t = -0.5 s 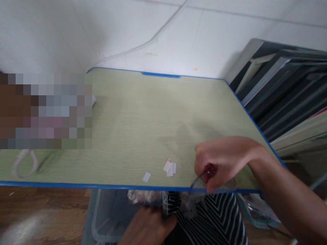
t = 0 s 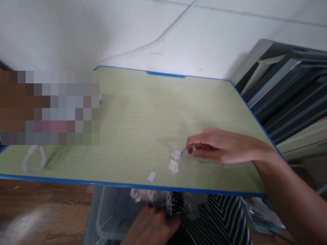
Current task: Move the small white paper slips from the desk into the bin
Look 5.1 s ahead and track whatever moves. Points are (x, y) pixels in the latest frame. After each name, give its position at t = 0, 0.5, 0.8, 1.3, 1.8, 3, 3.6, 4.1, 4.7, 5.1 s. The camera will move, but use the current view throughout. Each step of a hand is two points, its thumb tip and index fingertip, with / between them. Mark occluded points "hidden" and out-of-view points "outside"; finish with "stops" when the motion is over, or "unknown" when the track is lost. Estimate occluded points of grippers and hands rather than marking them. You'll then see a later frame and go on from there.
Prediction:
clear plastic protractor: (203, 154) (200, 152) (210, 154) (222, 178) (205, 148) (215, 173) (172, 167) (214, 175) (198, 156) (191, 161)
white paper slip: (152, 176) (152, 176) (152, 176) (152, 176) (152, 176) (152, 176) (151, 177) (197, 190) hidden hidden
white paper slip: (177, 155) (178, 150) (178, 144) (178, 144) (182, 152) (201, 194) hidden hidden hidden hidden
white paper slip: (173, 165) (175, 155) (188, 158) (205, 195) hidden hidden hidden hidden hidden hidden
white paper slip: (176, 169) (177, 158) (191, 162) (208, 200) hidden hidden hidden hidden hidden hidden
right hand: (193, 155)/(191, 159) (191, 153)/(189, 157) (204, 153)/(203, 160) (217, 180)/(221, 186) (194, 148)/(201, 152) (212, 179)/(220, 183) (170, 171)/(173, 174) (211, 178)/(220, 177) (189, 151)/(201, 156) (181, 158)/(194, 160)

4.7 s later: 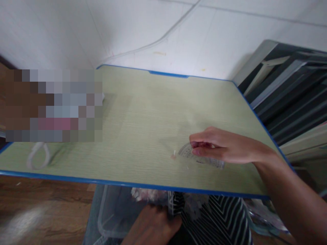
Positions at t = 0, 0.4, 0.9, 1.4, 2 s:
clear plastic protractor: (201, 156) (194, 161) (184, 167) (177, 177) (212, 166)
tiny pink scrap: (174, 157) (171, 161) (165, 171) hidden hidden
right hand: (191, 151)/(204, 156) (184, 158)/(197, 160) (178, 163)/(189, 168) (171, 173)/(182, 177) (204, 163)/(217, 166)

